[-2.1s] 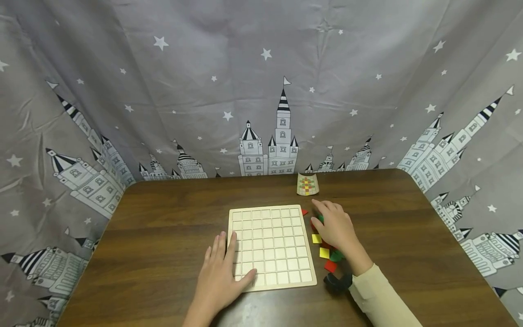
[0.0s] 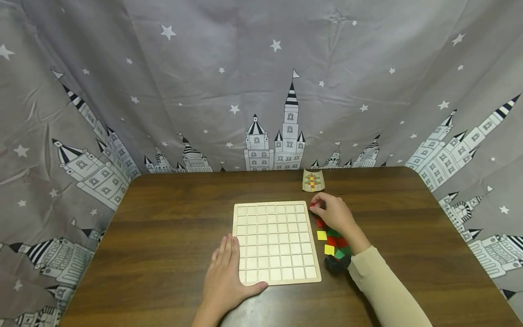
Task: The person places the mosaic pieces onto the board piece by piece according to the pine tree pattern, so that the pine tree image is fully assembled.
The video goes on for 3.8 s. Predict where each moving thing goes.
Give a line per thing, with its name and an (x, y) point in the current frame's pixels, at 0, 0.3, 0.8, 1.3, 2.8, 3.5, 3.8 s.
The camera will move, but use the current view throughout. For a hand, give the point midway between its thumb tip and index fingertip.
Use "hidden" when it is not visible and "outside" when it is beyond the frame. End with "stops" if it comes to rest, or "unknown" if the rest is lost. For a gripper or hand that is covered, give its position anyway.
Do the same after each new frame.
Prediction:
red triangle tile: (313, 205) (294, 205) (272, 207) stops
right hand: (300, 207) (282, 206) (261, 208) (259, 209) (262, 212) (310, 210) (317, 216)

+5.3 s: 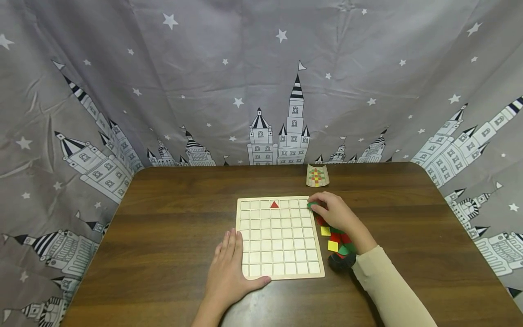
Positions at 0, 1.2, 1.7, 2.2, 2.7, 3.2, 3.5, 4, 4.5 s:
green quarter-circle tile: (311, 206) (263, 216) (265, 214) (265, 214) (265, 214) (265, 214) (265, 214) (264, 214) hidden
right hand: (299, 205) (252, 215) stops

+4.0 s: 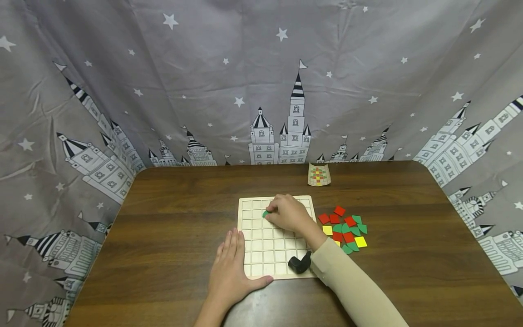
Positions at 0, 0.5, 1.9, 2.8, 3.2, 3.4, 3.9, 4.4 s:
red square tile: (339, 211) (339, 211) (340, 209) (337, 207) (314, 203) (299, 205) (281, 209) (277, 212)
right hand: (256, 214) (255, 215) (329, 209) (324, 206) (301, 202) (287, 204) (269, 207) (266, 211)

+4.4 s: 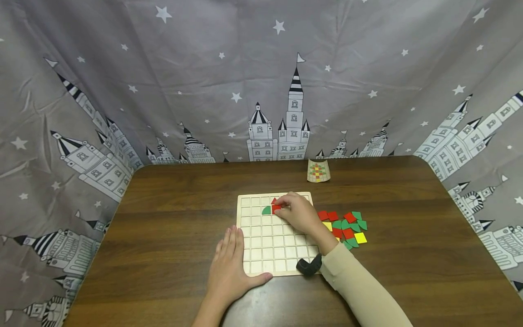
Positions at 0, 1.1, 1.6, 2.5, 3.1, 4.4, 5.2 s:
green quarter-circle tile: (357, 215) (357, 215) (357, 215) (357, 215) (358, 209) (359, 206) (354, 203)
right hand: (265, 208) (264, 210) (267, 212) (347, 209) (349, 208) (346, 204) (341, 203)

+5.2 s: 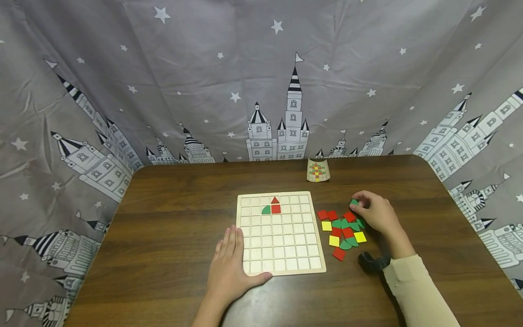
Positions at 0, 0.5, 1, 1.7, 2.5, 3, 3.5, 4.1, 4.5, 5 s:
green quarter-circle tile: (354, 203) (318, 198) (288, 205) (285, 208) stops
right hand: (341, 202) (306, 198) (275, 206) (271, 208) (271, 209) (271, 209) (280, 211) (342, 218) (351, 226) (348, 226)

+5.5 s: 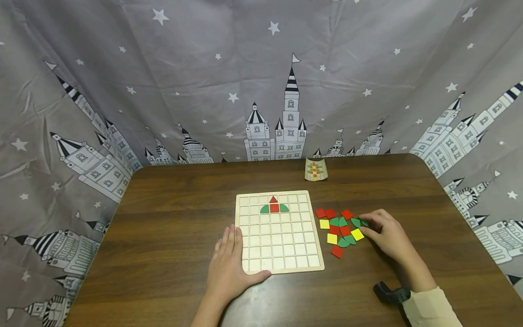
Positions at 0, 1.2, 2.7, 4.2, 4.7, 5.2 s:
green quarter-circle tile: (356, 223) (359, 219) (271, 213) (254, 219) stops
right hand: (348, 223) (347, 220) (260, 215) (243, 218) (243, 221) (244, 223)

